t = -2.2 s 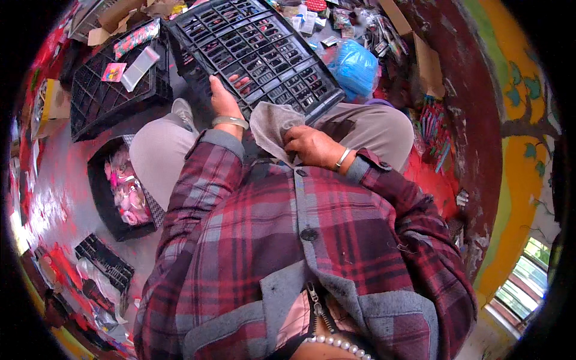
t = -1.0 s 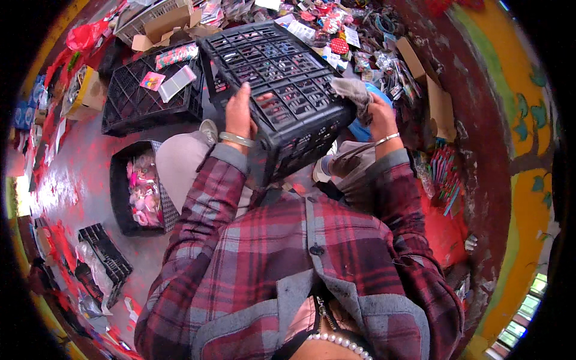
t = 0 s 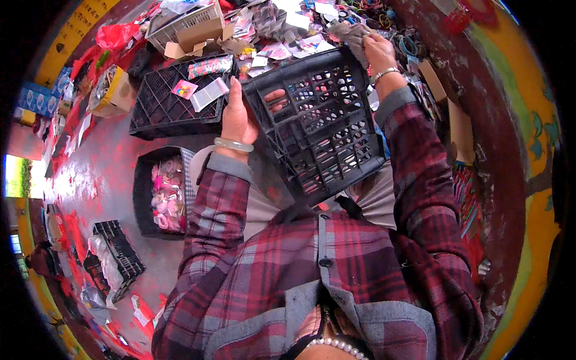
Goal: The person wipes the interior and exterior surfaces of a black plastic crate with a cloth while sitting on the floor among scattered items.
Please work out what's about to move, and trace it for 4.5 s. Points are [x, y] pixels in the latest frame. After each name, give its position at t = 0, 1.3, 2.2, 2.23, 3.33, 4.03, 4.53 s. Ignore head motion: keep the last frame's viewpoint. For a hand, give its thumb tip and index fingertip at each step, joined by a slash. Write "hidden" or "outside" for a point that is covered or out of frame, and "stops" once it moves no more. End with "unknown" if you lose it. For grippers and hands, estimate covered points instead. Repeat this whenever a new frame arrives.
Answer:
black plastic crate: [312, 124] [302, 114] [306, 111] [305, 111] [295, 116] [300, 117] [306, 107]
gray cloth: [351, 38] [340, 46] [343, 61] [344, 60] [317, 98] [350, 99] [300, 105]
left hand: [230, 78]/[267, 78] [227, 80]/[264, 72] [230, 79]/[265, 74] [231, 78]/[265, 74] [232, 78]/[260, 70] stops
right hand: [362, 36]/[359, 33] [357, 62]/[355, 56] [352, 70]/[349, 62] [352, 72]/[348, 63] [328, 96]/[322, 81] [365, 86]/[359, 71] [294, 121]/[287, 111]

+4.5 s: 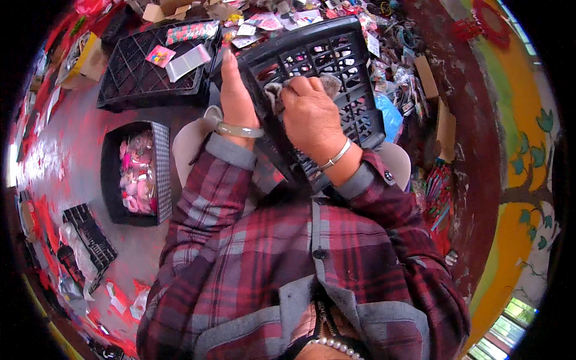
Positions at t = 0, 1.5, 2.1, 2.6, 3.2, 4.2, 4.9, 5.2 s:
gray cloth: [301, 90] [292, 45] [387, 87] [349, 66] [322, 108] [354, 87] [335, 94] [328, 100]
left hand: [223, 53]/[255, 44] [223, 55]/[265, 46] [222, 55]/[264, 49] [228, 56]/[262, 48] [234, 55]/[262, 48] [243, 62]/[266, 54] stops
right hand: [293, 107]/[286, 95] [290, 68]/[280, 58] [425, 65]/[428, 55] [356, 66]/[355, 49] [332, 124]/[329, 108] [357, 96]/[355, 91] [343, 106]/[339, 98] [336, 117]/[328, 104]

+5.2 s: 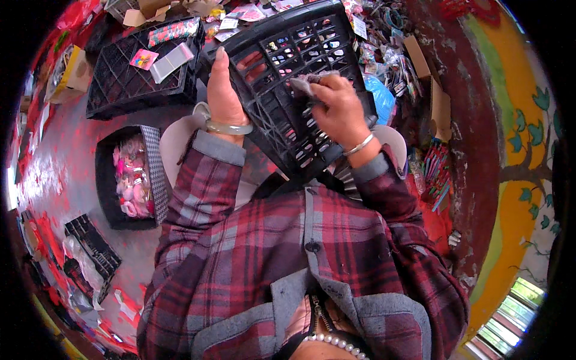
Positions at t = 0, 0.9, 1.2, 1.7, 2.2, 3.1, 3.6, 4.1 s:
gray cloth: [311, 85] [323, 76] [312, 61] [248, 86] [312, 151] [332, 71] [337, 84] [336, 81]
left hand: [218, 52]/[245, 44] [216, 53]/[244, 44] [195, 60]/[238, 40] [188, 64]/[242, 47] [193, 62]/[234, 44] [189, 59]/[231, 40] [194, 58]/[235, 42] [228, 56]/[245, 47]
right hand: [321, 101]/[311, 88] [332, 79]/[323, 68] [320, 72]/[314, 55] [259, 116]/[245, 98] [331, 163]/[320, 156] [338, 89]/[334, 75] [342, 92]/[333, 89] [341, 84]/[338, 75]

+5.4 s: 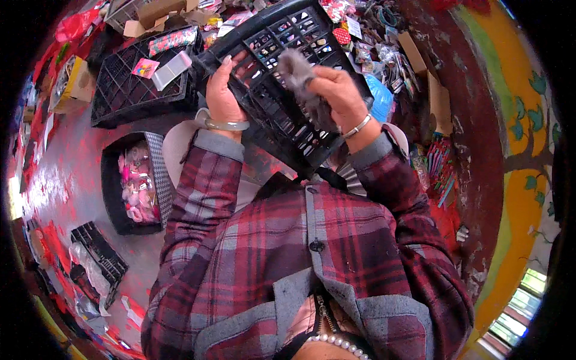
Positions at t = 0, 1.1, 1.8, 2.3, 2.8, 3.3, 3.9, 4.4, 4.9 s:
black plastic crate: [284, 81] [290, 75] [280, 72] [281, 74] [282, 77] [284, 67] [280, 80] [280, 70] [257, 68]
gray cloth: [301, 81] [278, 87] [343, 75] [332, 65] [350, 97] [299, 129] [325, 103] [294, 137] [341, 79]
left hand: [225, 58]/[242, 49] [221, 58]/[239, 48] [215, 57]/[236, 48] [215, 59]/[236, 50] [215, 58]/[237, 51] [206, 54]/[228, 49] [205, 51]/[223, 45] [204, 48]/[224, 44] [184, 47]/[196, 42]
right hand: [306, 86]/[297, 84] [289, 117]/[281, 100] [359, 76]/[352, 64] [343, 90]/[338, 71] [359, 116]/[356, 102] [322, 153]/[313, 137] [336, 136]/[332, 119] [328, 145]/[318, 136] [341, 104]/[341, 84]

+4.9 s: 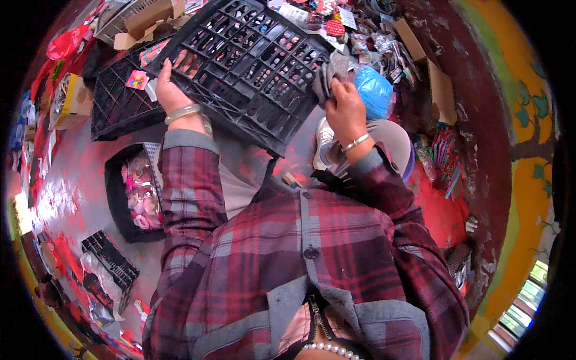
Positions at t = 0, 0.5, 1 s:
gray cloth: [331, 76] [257, 118] [242, 56]
right hand: [333, 102]/[331, 81] [279, 138]/[263, 129] [267, 50]/[258, 42]

